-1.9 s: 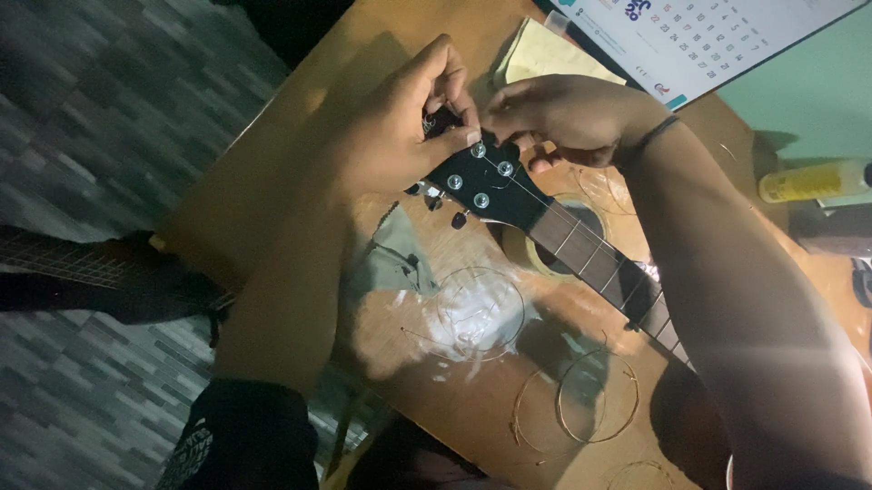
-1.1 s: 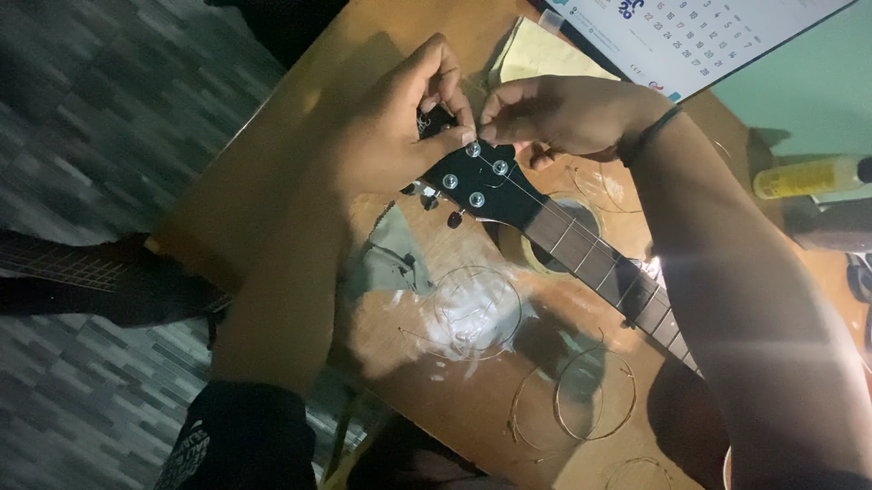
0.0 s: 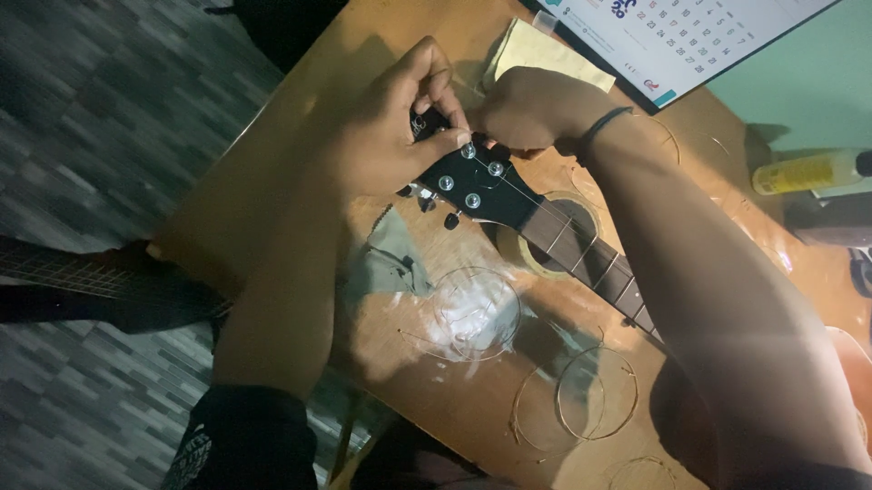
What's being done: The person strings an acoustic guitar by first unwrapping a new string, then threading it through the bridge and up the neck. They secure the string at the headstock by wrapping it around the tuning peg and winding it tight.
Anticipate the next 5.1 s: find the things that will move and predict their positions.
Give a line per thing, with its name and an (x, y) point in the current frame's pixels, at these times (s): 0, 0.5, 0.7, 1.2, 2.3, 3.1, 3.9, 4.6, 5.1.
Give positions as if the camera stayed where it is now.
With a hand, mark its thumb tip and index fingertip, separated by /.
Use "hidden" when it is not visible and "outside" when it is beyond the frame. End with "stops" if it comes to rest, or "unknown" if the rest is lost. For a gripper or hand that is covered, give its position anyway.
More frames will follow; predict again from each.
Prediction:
right hand: (485, 127)/(504, 151) (502, 132)/(502, 141) (497, 129)/(504, 149) (506, 135)/(493, 154) (488, 138)/(499, 169) (501, 151)/(505, 163) (500, 149)/(507, 166) (501, 130)/(517, 146) (477, 141)/(471, 138)

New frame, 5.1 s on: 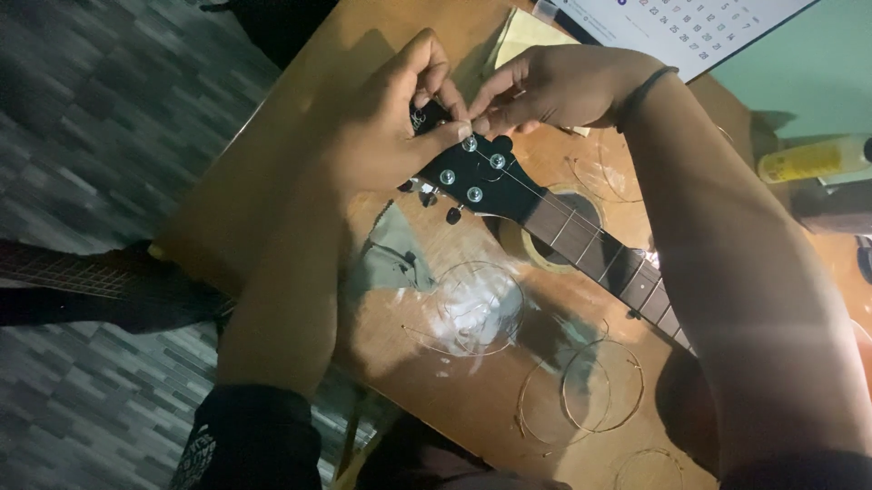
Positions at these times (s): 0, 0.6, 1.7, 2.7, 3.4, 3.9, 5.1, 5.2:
thin steel guitar string: (540, 196) (538, 197) (538, 197) (553, 201) (611, 250) (653, 285) stops
left hand: (467, 125)/(427, 99) (458, 129)/(426, 98) (464, 131)/(427, 99) (463, 129)/(478, 114) (593, 128)/(584, 114) (751, 435)/(746, 338) (676, 389)/(706, 316) (643, 367)/(704, 314)
right hand: (479, 134)/(472, 132) (492, 124)/(509, 134) (512, 130)/(514, 128) (608, 290)/(613, 258) (774, 423)/(807, 395) (847, 487)/outside outside outside

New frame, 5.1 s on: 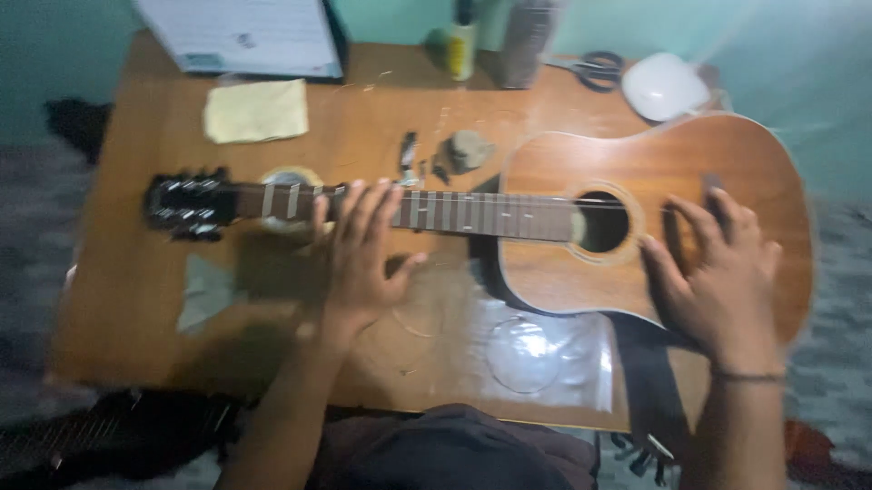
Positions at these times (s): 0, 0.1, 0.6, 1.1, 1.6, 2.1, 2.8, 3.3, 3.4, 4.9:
coiled guitar string: (525, 354) (525, 354) (525, 354) (525, 354) (525, 354) (515, 358) (491, 366) (493, 363) (490, 357) (465, 359)
left hand: (432, 255)/(399, 191) (419, 256)/(397, 191) (352, 231)/(316, 145) (310, 236)/(302, 182) (332, 238)/(304, 178) (504, 393)/(480, 350) (470, 383)/(472, 360) (472, 371)/(477, 356) (474, 367)/(479, 352) (426, 213)/(417, 189)
right hand: (647, 247)/(671, 208) (645, 252)/(674, 213) (647, 258)/(671, 213) (636, 273)/(667, 228) (636, 270)/(675, 221) (545, 369)/(559, 360) (495, 365)/(509, 360) (510, 360)/(513, 354) (508, 359)/(511, 356) (523, 262)/(545, 202)

